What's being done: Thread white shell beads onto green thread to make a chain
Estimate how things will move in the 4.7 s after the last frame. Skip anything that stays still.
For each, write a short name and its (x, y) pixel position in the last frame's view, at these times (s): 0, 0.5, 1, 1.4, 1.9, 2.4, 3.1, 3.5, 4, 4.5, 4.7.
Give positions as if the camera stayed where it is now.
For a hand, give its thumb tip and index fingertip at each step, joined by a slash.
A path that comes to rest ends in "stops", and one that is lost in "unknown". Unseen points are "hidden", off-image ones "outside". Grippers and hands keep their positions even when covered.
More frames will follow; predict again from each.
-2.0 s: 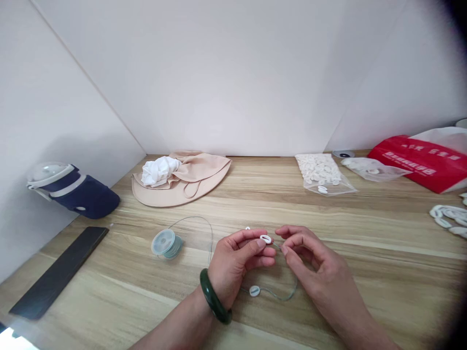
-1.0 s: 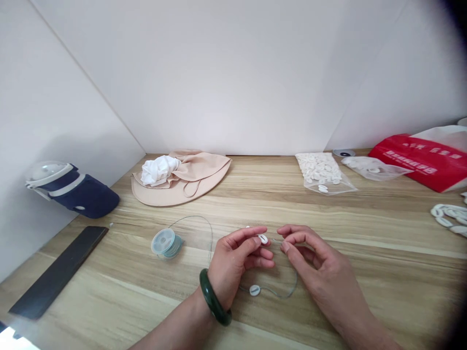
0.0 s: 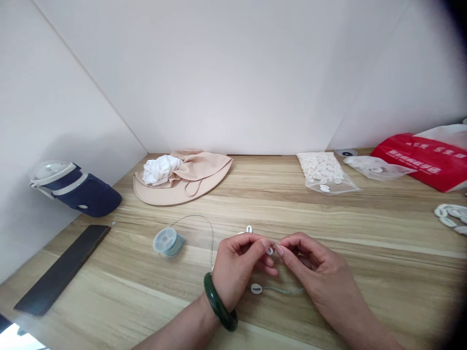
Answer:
white cowrie shell bead: (270, 250) (267, 238) (269, 240) (270, 242) (269, 242) (269, 243) (271, 246) (271, 245) (269, 251) (269, 252) (272, 249)
green thread: (293, 294) (293, 294) (293, 293) (292, 294) (291, 293) (290, 291) (284, 289) (283, 278) (280, 278) (273, 273) (275, 272)
left hand: (270, 240)/(277, 249) (270, 240)/(271, 232) (274, 243)/(273, 234) (275, 244)/(273, 235) (274, 244)/(275, 237) (274, 244)/(272, 238) (273, 242)/(275, 241) (278, 249)/(276, 240) (270, 242)/(272, 248) (270, 243)/(277, 249) (268, 246)/(278, 248)
right hand: (277, 250)/(276, 255) (282, 245)/(285, 254) (281, 247)/(284, 254) (278, 247)/(280, 253) (280, 246)/(279, 243) (285, 249)/(283, 241) (280, 249)/(280, 254) (281, 249)/(280, 256) (278, 249)/(276, 247) (278, 252)/(276, 256) (278, 252)/(274, 248)

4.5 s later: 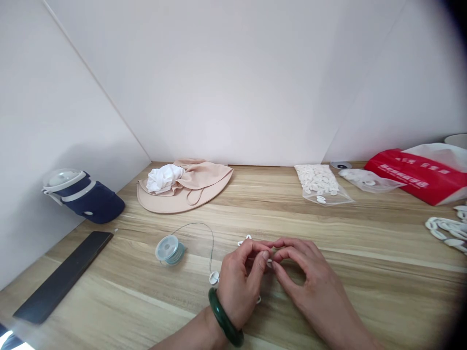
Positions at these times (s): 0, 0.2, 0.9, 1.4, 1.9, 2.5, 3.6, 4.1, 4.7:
white cowrie shell bead: (269, 262) (271, 258) (277, 257) (272, 253) (261, 246) (262, 254) (266, 255) (268, 251) (270, 253)
green thread: (272, 282) (274, 281) (280, 276) (282, 280) (274, 252) (272, 256) (279, 258) (277, 261) (278, 264)
left hand: (269, 252)/(275, 258) (268, 255)/(277, 257) (279, 263)/(277, 242) (275, 254)/(277, 254) (267, 249)/(270, 245) (271, 253)/(275, 255) (274, 255)/(274, 250) (274, 255)/(271, 244) (278, 258)/(271, 243)
right hand: (277, 262)/(275, 265) (277, 261)/(273, 257) (289, 247)/(285, 258) (291, 245)/(288, 255) (283, 250)/(282, 255) (277, 256)/(277, 262) (283, 248)/(284, 253) (279, 253)/(277, 255) (281, 255)/(276, 259)

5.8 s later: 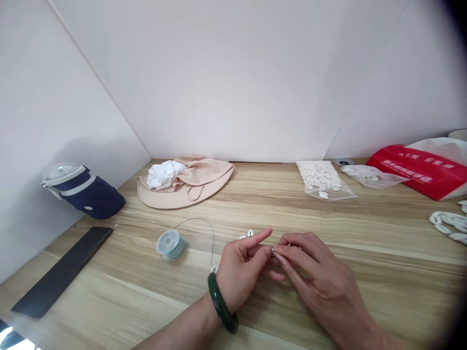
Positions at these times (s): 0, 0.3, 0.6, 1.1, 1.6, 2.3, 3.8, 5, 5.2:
white cowrie shell bead: (274, 251) (274, 254) (269, 257) (270, 260) (284, 264) hidden hidden (303, 280) (302, 282)
white cowrie shell bead: (243, 237) (243, 237) (243, 237) (243, 237) (243, 237) (260, 241) (273, 249) (270, 243) (267, 241)
green thread: (279, 259) (281, 258) (267, 249) (271, 246) (276, 274) (285, 274) (288, 277) (290, 282) (290, 284)
left hand: (280, 248)/(274, 229) (272, 247)/(267, 223) (265, 240)/(260, 215) (266, 248)/(271, 220) (241, 226)/(245, 223) (267, 239)/(270, 238) (278, 247)/(280, 239) (274, 246)/(271, 241) (272, 242)/(273, 234)
right hand: (284, 255)/(276, 256) (278, 258)/(272, 252) (279, 258)/(273, 252) (272, 249)/(273, 256) (294, 239)/(292, 244) (292, 236)/(291, 244) (279, 246)/(276, 251) (279, 242)/(281, 250) (278, 245)/(278, 253)

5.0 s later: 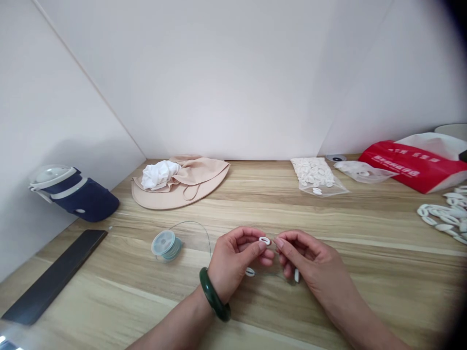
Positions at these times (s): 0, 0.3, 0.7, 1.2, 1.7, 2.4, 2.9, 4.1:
left hand: (268, 243)/(266, 238) (267, 239)/(268, 231) (266, 238)/(266, 244) (264, 238)/(264, 234) (262, 234)/(264, 231) (261, 235)/(266, 233) (263, 242)/(270, 235) (261, 238)/(261, 241)
right hand: (274, 239)/(276, 246) (272, 242)/(273, 249) (271, 246)/(273, 251) (278, 245)/(281, 250) (278, 245)/(281, 254) (277, 246)/(280, 255) (274, 245)/(276, 253) (273, 248)/(273, 249)

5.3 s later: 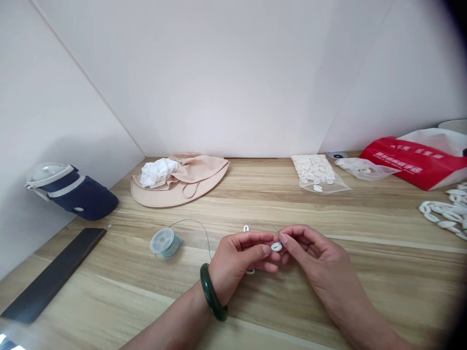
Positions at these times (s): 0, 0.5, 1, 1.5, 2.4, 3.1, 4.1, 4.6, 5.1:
white cowrie shell bead: (277, 247) (270, 240) (265, 237) (262, 235) (266, 238) (267, 241) (271, 252) (281, 255) (299, 242)
green thread: (279, 236) (276, 241) (274, 243) (272, 248) (273, 248) (272, 250) (269, 244) (275, 254) (284, 254)
left hand: (276, 247)/(278, 240) (273, 243)/(273, 241) (269, 237)/(271, 233) (268, 239)/(266, 233) (270, 243)/(267, 234) (273, 245)/(271, 239) (264, 239)/(273, 242) (285, 270)/(297, 228) (271, 258)/(283, 256)
right hand: (280, 235)/(281, 240) (277, 236)/(279, 242) (277, 238)/(278, 242) (290, 234)/(289, 241) (276, 242)/(276, 248) (275, 246)/(274, 252) (275, 242)/(266, 240) (297, 230)/(289, 239) (304, 216)/(303, 223)

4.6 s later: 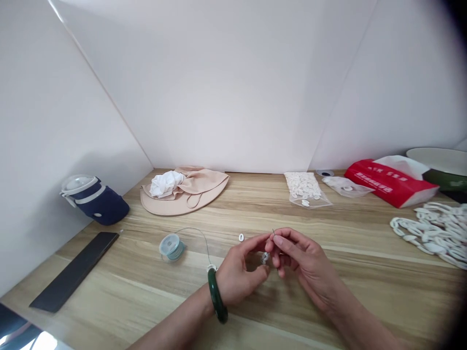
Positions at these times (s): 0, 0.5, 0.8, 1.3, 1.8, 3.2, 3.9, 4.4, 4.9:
white cowrie shell bead: hidden (277, 253) (270, 247) (256, 262) (236, 271) (246, 272) (235, 271) hidden hidden
white cowrie shell bead: (266, 257) (282, 247) (278, 244) (262, 258) (244, 266) (254, 271) hidden hidden hidden
white cowrie shell bead: (212, 268) (212, 268) (212, 268) (212, 268) (212, 268) (228, 274) (218, 269) stops
green thread: (260, 256) (270, 257) (258, 252) (274, 252) (269, 259) (272, 268) (295, 286) (307, 275) (297, 285)
left hand: (269, 269)/(279, 236) (259, 260)/(270, 259) (239, 256)/(252, 257) (268, 264)/(272, 255) (230, 256)/(238, 257) (239, 284)/(249, 266) (287, 287)/(290, 287) (282, 281)/(284, 290) (282, 280)/(284, 291)
right hand: (277, 237)/(272, 244) (286, 226)/(286, 232) (293, 223)/(295, 230) (285, 231)/(284, 238) (293, 223)/(293, 228) (288, 269)/(290, 283) (301, 286)/(312, 304) (371, 263)/(361, 254) (307, 291)/(316, 312)

